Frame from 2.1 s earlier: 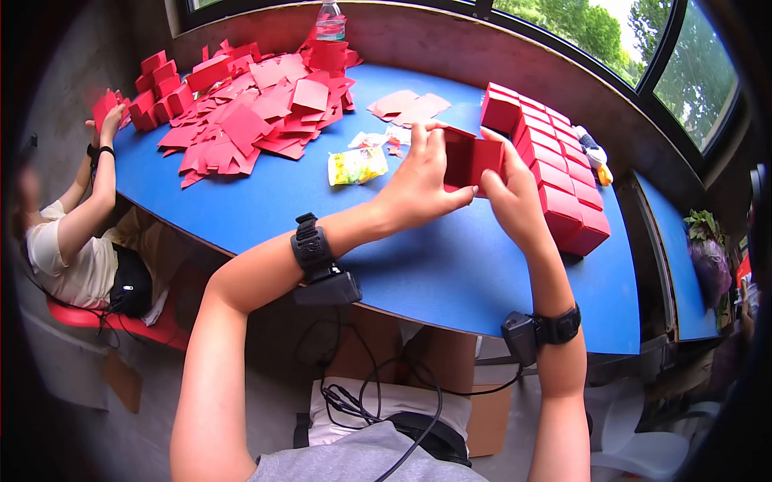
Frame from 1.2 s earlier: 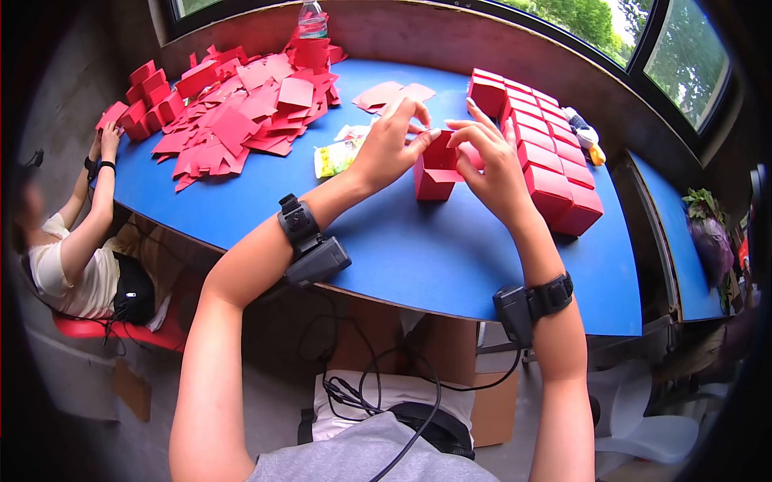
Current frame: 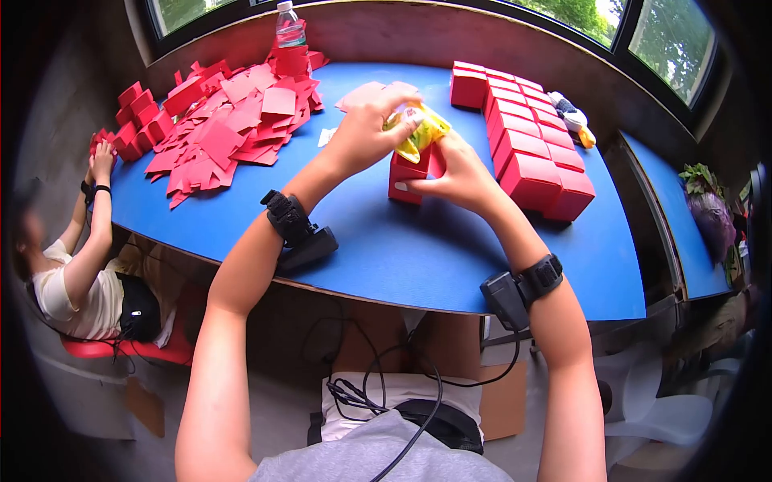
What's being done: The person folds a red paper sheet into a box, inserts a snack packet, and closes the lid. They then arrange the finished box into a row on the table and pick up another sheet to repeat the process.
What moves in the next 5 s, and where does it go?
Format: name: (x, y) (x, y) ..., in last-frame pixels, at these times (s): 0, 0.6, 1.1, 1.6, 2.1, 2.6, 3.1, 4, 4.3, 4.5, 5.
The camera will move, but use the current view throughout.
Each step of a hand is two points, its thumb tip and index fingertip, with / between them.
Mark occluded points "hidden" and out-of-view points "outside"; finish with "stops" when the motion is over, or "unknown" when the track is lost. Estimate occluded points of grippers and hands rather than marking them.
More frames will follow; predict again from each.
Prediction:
yellow snack packet: (417, 130) (417, 145) (414, 147) (420, 151) (415, 159) (410, 151) (416, 162) (427, 185) hidden hidden hidden
left hand: (415, 116)/(416, 88) (412, 143)/(401, 136) (402, 150)/(409, 143) (408, 143)/(416, 123) (412, 152)/(414, 131) (419, 129)/(424, 119) (416, 135)/(414, 126) (427, 136)/(433, 123) (410, 130)/(419, 115) (429, 149)/(430, 128) (424, 160)/(432, 150)
right hand: (408, 184)/(423, 135) (406, 184)/(427, 132) (404, 187)/(425, 133) (407, 186)/(426, 137) (406, 185)/(422, 134) (416, 167)/(424, 121) (432, 137)/(457, 128) (437, 136)/(445, 113) (412, 179)/(438, 109) (413, 180)/(435, 116) (413, 181)/(433, 121)

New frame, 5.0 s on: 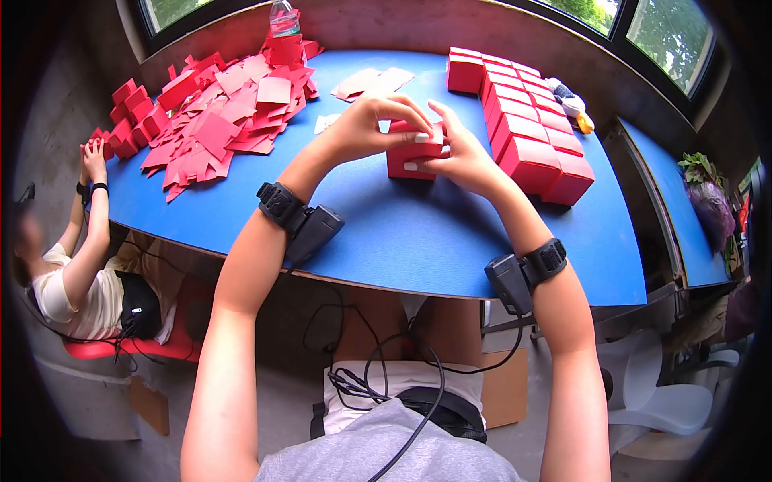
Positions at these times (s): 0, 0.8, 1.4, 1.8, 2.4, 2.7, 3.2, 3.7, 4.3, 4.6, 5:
red paper box: (414, 151) (416, 152) (473, 83) stops
red paper box blank: hidden hidden hidden hidden hidden hidden (136, 113) (460, 93) (421, 116) (433, 129) (455, 111)
left hand: (422, 143)/(430, 134) (398, 157)/(425, 140) (460, 88)/(457, 61) (418, 66)/(401, 50) (162, 145)/(149, 158) (162, 152)/(159, 159) (131, 124)/(131, 131) (431, 99)/(428, 97) (425, 79)/(435, 111) (414, 74)/(433, 141) (456, 107)/(430, 72)
right hand: (411, 166)/(430, 105) (412, 163)/(432, 103) (416, 157)/(438, 108) (416, 158)/(434, 112) (420, 158)/(432, 117) (419, 159)/(430, 118) (418, 160)/(428, 123) (503, 77)/(473, 73) (463, 133)/(469, 56) (432, 153)/(436, 87) (429, 131)/(472, 95)

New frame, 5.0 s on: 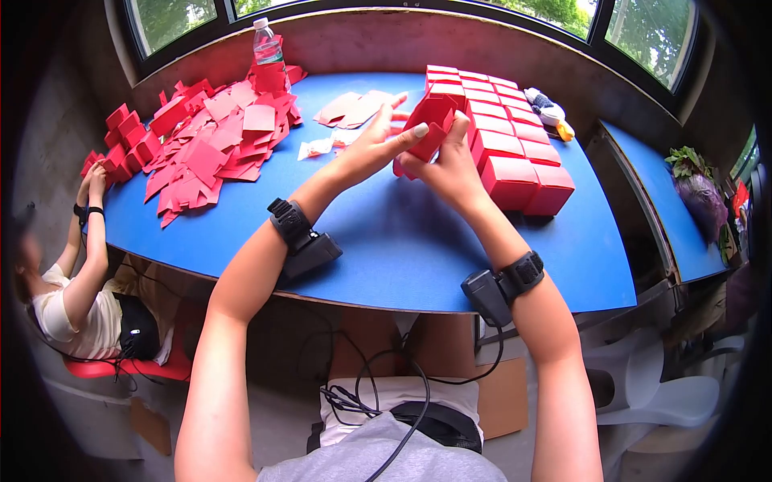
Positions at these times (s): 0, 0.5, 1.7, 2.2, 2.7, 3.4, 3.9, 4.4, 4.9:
red paper box blank: (427, 133) (406, 133) (407, 139) (426, 129) (419, 128) (427, 124) (430, 135) (426, 136) (429, 145)
left hand: (425, 130)/(403, 96) (385, 115)/(402, 119) (392, 126)/(413, 105) (401, 118)/(424, 101) (408, 124)/(425, 108) (405, 150)/(411, 132) (403, 138)/(409, 123) (409, 128)/(416, 117) (400, 109)/(413, 110)
right hand: (403, 154)/(444, 116) (392, 164)/(423, 102) (394, 157)/(427, 101) (407, 146)/(440, 109) (426, 126)/(436, 94) (433, 117)/(437, 107) (440, 114)/(441, 113) (424, 128)/(431, 120) (435, 120)/(434, 126)

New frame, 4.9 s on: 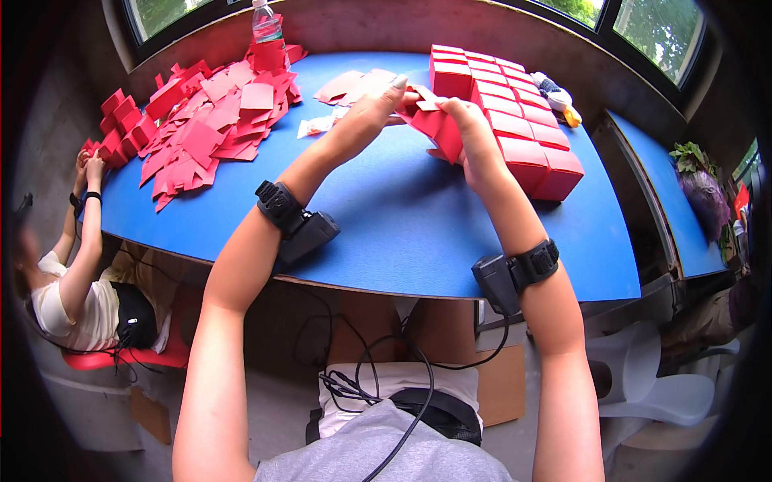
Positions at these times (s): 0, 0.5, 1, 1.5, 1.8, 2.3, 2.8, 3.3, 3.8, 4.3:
red paper box blank: (437, 123) (433, 120) (429, 110) (429, 120) (425, 125) (417, 134) (418, 127) (428, 121) (414, 127) (411, 124)
left hand: (407, 84)/(420, 86) (390, 70)/(419, 84) (399, 72)/(419, 75) (405, 86)/(418, 93) (402, 95)/(409, 95) (396, 98)/(403, 98) (405, 103)/(402, 110) (412, 118)/(408, 113) (404, 96)/(408, 95) (399, 86)/(409, 85)
right hand: (444, 97)/(441, 104) (422, 107)/(437, 100) (408, 136)/(444, 69) (407, 149)/(418, 97) (398, 154)/(411, 96) (416, 163)/(421, 92) (414, 140)/(415, 102) (430, 113)/(420, 89) (417, 127)/(419, 92) (408, 142)/(419, 98)

